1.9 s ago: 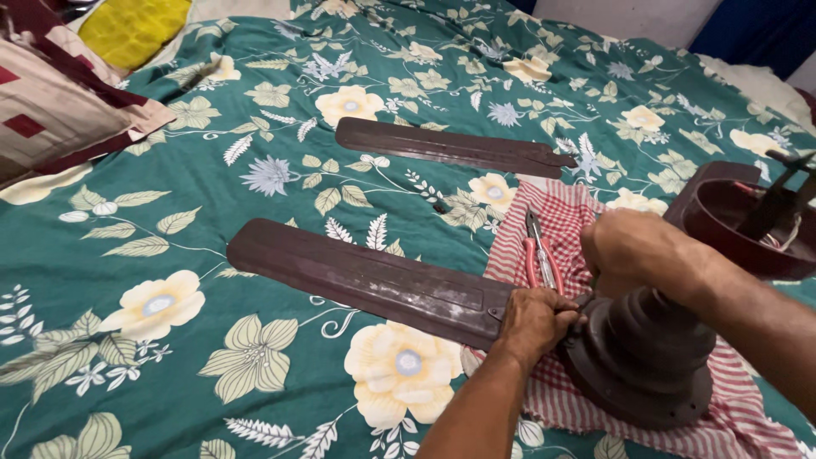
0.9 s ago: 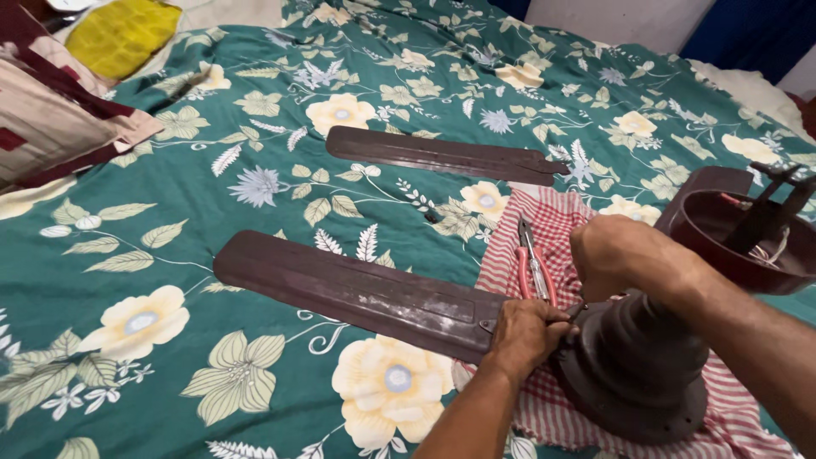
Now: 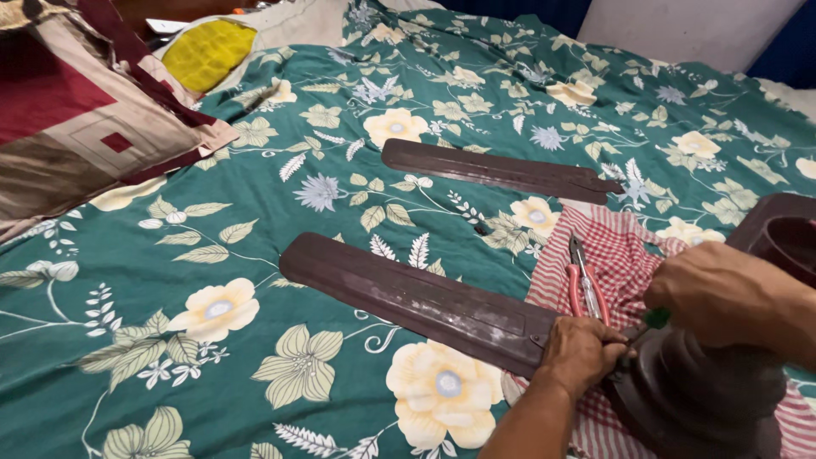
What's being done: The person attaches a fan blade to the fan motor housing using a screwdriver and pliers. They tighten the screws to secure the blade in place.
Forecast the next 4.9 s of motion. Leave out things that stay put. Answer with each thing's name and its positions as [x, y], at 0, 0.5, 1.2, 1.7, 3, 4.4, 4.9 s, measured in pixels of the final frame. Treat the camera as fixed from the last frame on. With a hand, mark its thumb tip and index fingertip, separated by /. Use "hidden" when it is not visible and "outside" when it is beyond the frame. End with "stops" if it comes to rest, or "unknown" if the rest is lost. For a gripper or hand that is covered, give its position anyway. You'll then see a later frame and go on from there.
green-handled screwdriver: [651, 321] [653, 325] [659, 325] [650, 326] [654, 322] [653, 335] [663, 340]
left hand: [631, 351]/[621, 335] [635, 353]/[627, 337] [633, 354]/[629, 340] [632, 355]/[628, 340] [632, 354]/[627, 338] [638, 353]/[634, 341] [639, 354]/[636, 342]
right hand: [673, 304]/[673, 311] [671, 323]/[647, 321] [684, 323]/[654, 320] [682, 322]/[673, 323] [676, 323]/[655, 321] [694, 330]/[677, 317] [694, 323]/[681, 307]

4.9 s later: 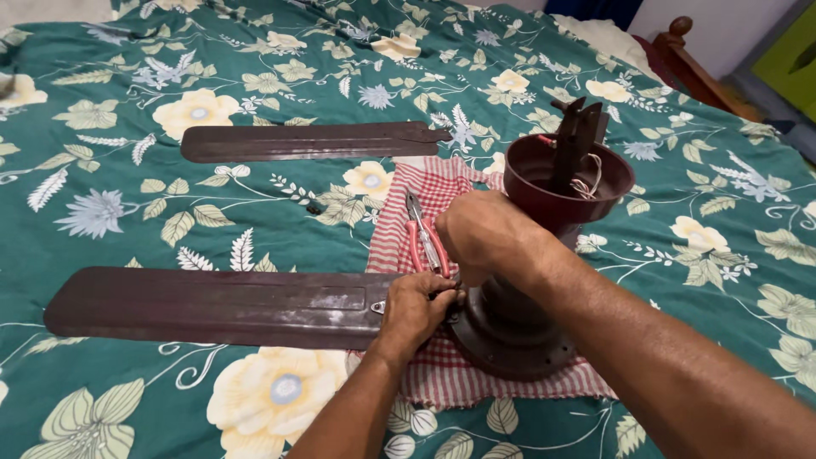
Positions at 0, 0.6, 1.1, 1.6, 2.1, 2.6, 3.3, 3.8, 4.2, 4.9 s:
right hand: [477, 257]/[467, 246] [465, 269]/[460, 255] [481, 251]/[477, 246] [473, 258]/[465, 255] [470, 262]/[461, 260] [478, 264]/[478, 259] [478, 260]/[471, 259] [484, 259]/[481, 247] [480, 264]/[475, 240] [486, 263]/[478, 257]

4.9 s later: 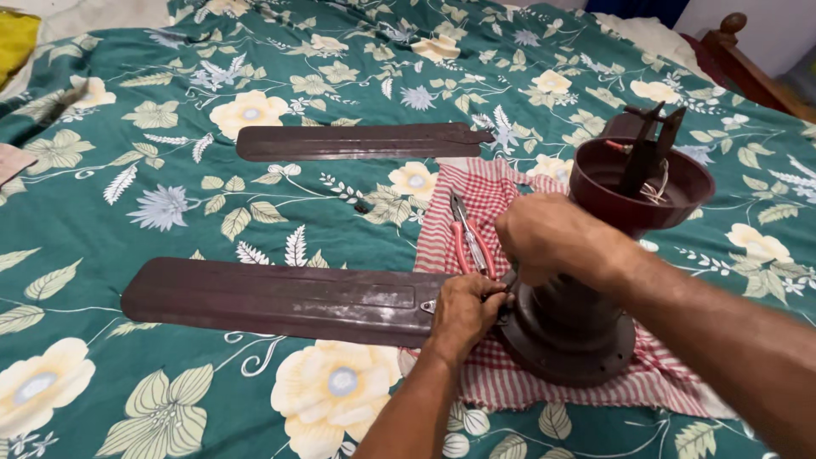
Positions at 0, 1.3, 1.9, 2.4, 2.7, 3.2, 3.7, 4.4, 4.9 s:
right hand: [542, 268]/[533, 261] [531, 269]/[519, 268] [526, 267]/[525, 268] [532, 275]/[509, 271] [525, 268]/[519, 270] [525, 270]/[514, 280] [524, 265]/[526, 265] [535, 265]/[529, 264] [532, 269]/[527, 268]

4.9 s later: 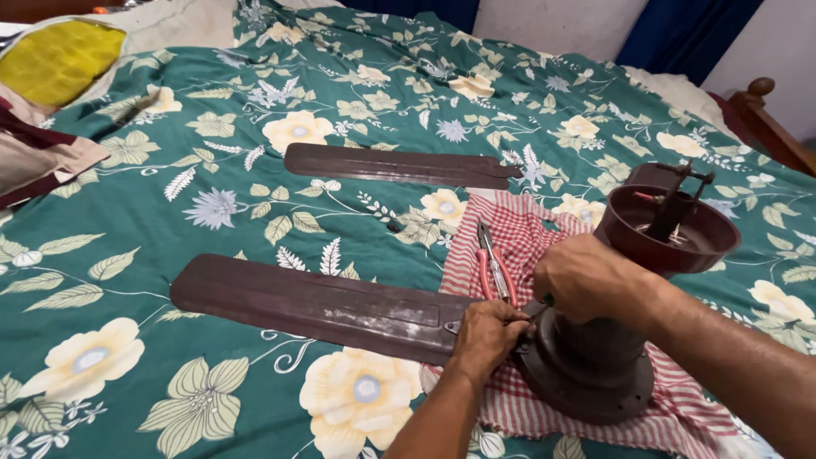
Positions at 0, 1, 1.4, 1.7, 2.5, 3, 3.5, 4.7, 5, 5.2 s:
green-handled screwdriver: [546, 302] [560, 312] [553, 310] [547, 305] [552, 291] [547, 304] [557, 300] [554, 309] [547, 307] [545, 312]
left hand: [530, 325]/[526, 318] [534, 333]/[534, 326] [533, 333]/[533, 326] [533, 337]/[532, 327] [536, 338]/[530, 328] [534, 339]/[528, 332] [532, 335]/[531, 328] [535, 333]/[541, 326] stops
right hand: [563, 299]/[559, 298] [582, 312]/[561, 308] [577, 308]/[549, 309] [573, 305]/[575, 306] [547, 305]/[550, 286] [566, 311]/[551, 304] [537, 252]/[527, 290] [554, 253]/[567, 292] [562, 230]/[568, 281] [567, 231]/[566, 280]

